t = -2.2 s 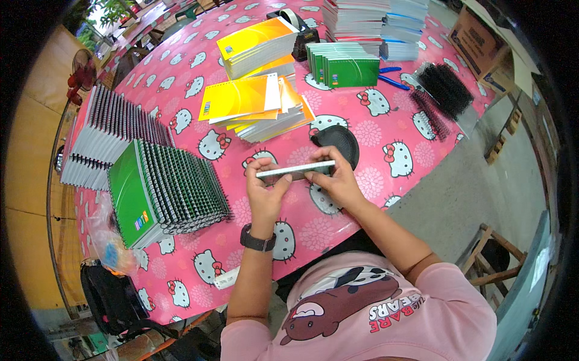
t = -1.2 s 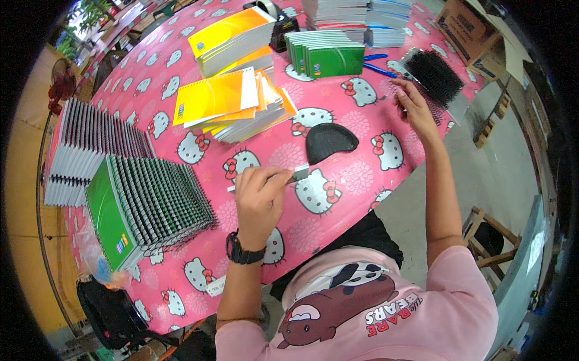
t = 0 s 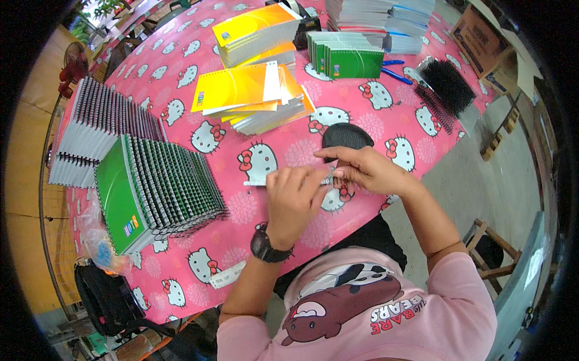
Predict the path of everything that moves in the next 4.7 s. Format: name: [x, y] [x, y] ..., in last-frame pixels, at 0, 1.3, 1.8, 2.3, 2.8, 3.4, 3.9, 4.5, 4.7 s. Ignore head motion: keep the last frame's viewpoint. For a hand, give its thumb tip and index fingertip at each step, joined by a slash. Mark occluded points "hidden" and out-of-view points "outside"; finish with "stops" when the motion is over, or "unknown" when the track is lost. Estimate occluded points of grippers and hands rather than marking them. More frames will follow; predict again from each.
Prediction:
green notebook: [289, 181] [291, 189] [299, 188] [298, 184] [295, 184] [300, 189] [293, 185] [306, 181] [303, 188]
black rubber pad: [346, 137] [349, 162] [348, 179] [350, 163] [333, 163] [328, 172] [313, 182] [324, 139] [326, 147]
black spiral coil: [356, 180] [345, 205] [361, 199] [360, 185] [355, 193] [349, 194] [340, 191] [327, 179] [326, 180]
left hand: [325, 188]/[324, 174] [307, 196]/[298, 184] [316, 195]/[307, 187] [313, 191]/[302, 183] [314, 191]/[305, 174] [303, 193]/[282, 180] [304, 191]/[283, 181] [311, 187]/[289, 176] [306, 187]/[286, 182]
right hand: [335, 181]/[320, 166] [370, 178]/[338, 160] [371, 186]/[340, 177] [369, 165]/[342, 159] [340, 177]/[331, 163] [340, 187]/[323, 172] [322, 183]/[311, 172] [308, 198]/[301, 171] [305, 207]/[297, 173]

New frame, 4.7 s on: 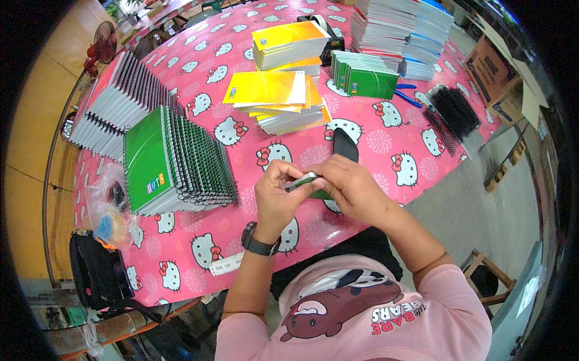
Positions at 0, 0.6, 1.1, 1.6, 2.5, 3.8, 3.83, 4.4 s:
green notebook: [313, 185] [316, 194] [307, 208] [229, 207] [159, 152] [141, 160] stops
green notebook: [372, 85] [372, 85] [372, 85] [372, 85] [372, 85] [323, 195] [321, 197] [317, 183]
black spiral coil: [334, 182] [330, 184] [326, 188] [278, 170] [187, 135] [158, 152] stops
left hand: [317, 184]/[299, 177] [314, 192]/[295, 184] [308, 201]/[289, 197] [246, 238]/[171, 194] [119, 194]/[128, 165] [309, 194]/[307, 180] [309, 192]/[306, 176] [321, 187]/[336, 174]
right hand: [314, 200]/[310, 170] [308, 201]/[312, 179] [306, 208]/[309, 190] [217, 145]/[208, 132] [159, 100]/[155, 109] [353, 202]/[355, 192] [351, 202]/[353, 192] [433, 130]/[440, 124]

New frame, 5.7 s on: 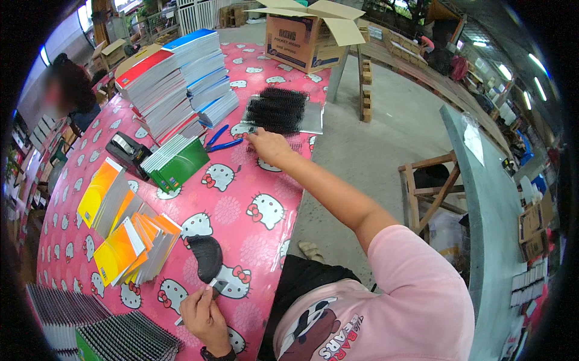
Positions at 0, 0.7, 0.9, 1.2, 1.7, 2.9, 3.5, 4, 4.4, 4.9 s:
black rubber pad: [207, 255] [207, 255] [207, 255] [207, 255] [207, 255] [205, 256] [218, 245] [234, 262] [225, 267] [219, 268]
black spiral coil: [252, 144] [252, 145] [254, 139] [282, 137] [250, 181] [249, 275] [254, 273] [255, 283] [246, 288] [240, 284]
left hand: [210, 299]/[207, 290] [207, 300]/[205, 290] [212, 297]/[209, 288] [215, 294]/[213, 284] [213, 295]/[212, 286] [238, 289]/[228, 280] [241, 292]/[231, 283] [235, 293]/[222, 291] [236, 294]/[205, 280] [220, 297]/[193, 299]
right hand: [258, 147]/[253, 140] [251, 142]/[247, 136] [253, 135]/[255, 132] [264, 131]/[263, 128] [233, 193]/[222, 188] [223, 259]/[192, 241] [234, 265]/[211, 241] [255, 250]/[235, 262] [238, 276]/[227, 265] [232, 280]/[218, 265]

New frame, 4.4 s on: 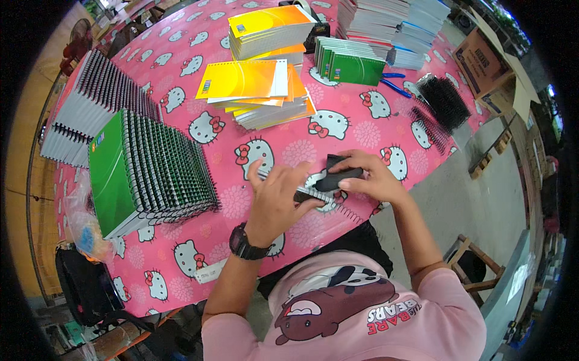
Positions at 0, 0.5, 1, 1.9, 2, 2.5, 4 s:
green notebook: [299, 192] [300, 191] [301, 193] [297, 191] [297, 191] [271, 216] [118, 167]
black rubber pad: [337, 174] [337, 170] [315, 171] [311, 146] stops
black spiral coil: [336, 207] [335, 199] [332, 201] [316, 178] [317, 180] [297, 201] [142, 149]
left hand: [318, 204]/[310, 169] [298, 195]/[272, 176] [300, 196]/[277, 180] [294, 188]/[283, 182] [293, 189]/[282, 183] [281, 212]/[265, 203] [92, 211]/[90, 186]
right hand: [343, 191]/[332, 175] [341, 190]/[330, 168] [326, 190]/[307, 168] [294, 192]/[296, 173] [293, 193]/[294, 174] [284, 224]/[280, 208] [115, 106]/[117, 112]

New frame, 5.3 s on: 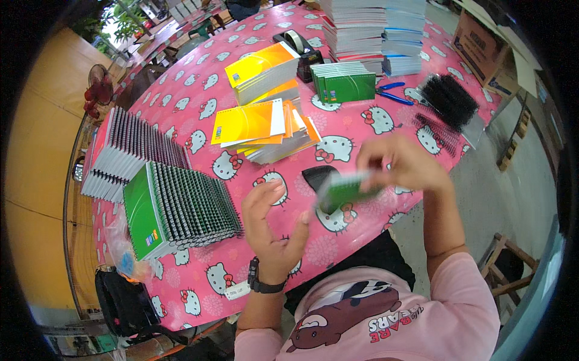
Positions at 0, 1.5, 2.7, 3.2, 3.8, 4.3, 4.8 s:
green notebook: [348, 191] [311, 201] [299, 204] [299, 204] [300, 205] [302, 213] [302, 210]
black rubber pad: [318, 177] [318, 177] [318, 177] [318, 177] [318, 177] [306, 172] [306, 174]
black spiral coil: hidden [424, 129] [363, 188] [362, 195] [360, 206] [362, 223] [365, 225]
left hand: [301, 210]/[277, 187] [314, 207]/[323, 197] [317, 207]/[319, 199] [318, 207]/[318, 199] [332, 211]/[329, 200] [336, 223]/[331, 209] [336, 226]/[329, 211]
right hand: [363, 188]/[361, 173] [425, 130]/[429, 127] [355, 194]/[346, 188] [353, 198]/[343, 193] [344, 208]/[329, 190] [329, 189]/[313, 161] [309, 192]/[305, 165]

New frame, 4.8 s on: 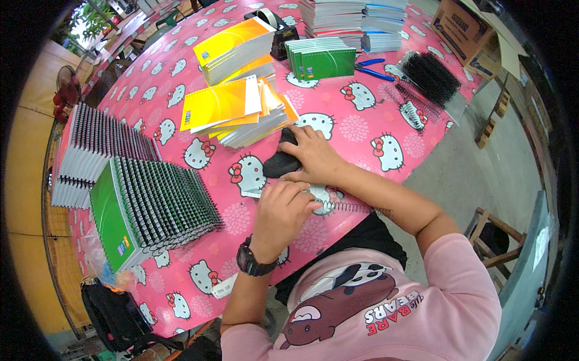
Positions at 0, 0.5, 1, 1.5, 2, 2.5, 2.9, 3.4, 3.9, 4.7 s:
green notebook: [284, 198] [291, 199] [281, 191] [289, 192] [287, 188] [286, 186] [293, 189] [296, 190] [300, 187] [292, 202]
black rubber pad: [283, 157] [339, 194] [321, 186] [305, 179] [310, 161] [310, 210] [318, 175] [291, 160] [294, 148] [284, 157]
black spiral coil: [353, 208] [336, 205] [339, 198] [333, 194] [324, 175] [328, 164] [337, 186] [317, 185] [308, 179] [301, 195]
left hand: [322, 210]/[313, 195] [304, 202]/[293, 195] [293, 198]/[249, 166] [290, 196]/[267, 186] [278, 185]/[270, 178] [268, 185]/[266, 180] [284, 192]/[275, 186] [285, 193]/[274, 187] [284, 190]/[275, 184] [285, 203]/[279, 191]
right hand: [288, 176]/[281, 148] [350, 195]/[328, 188] [331, 189]/[311, 179] [320, 173]/[303, 169] [323, 181]/[305, 147] [332, 221]/[301, 201] [329, 176]/[316, 163] [302, 175]/[294, 162] [301, 166]/[294, 144] [289, 220]/[274, 176]

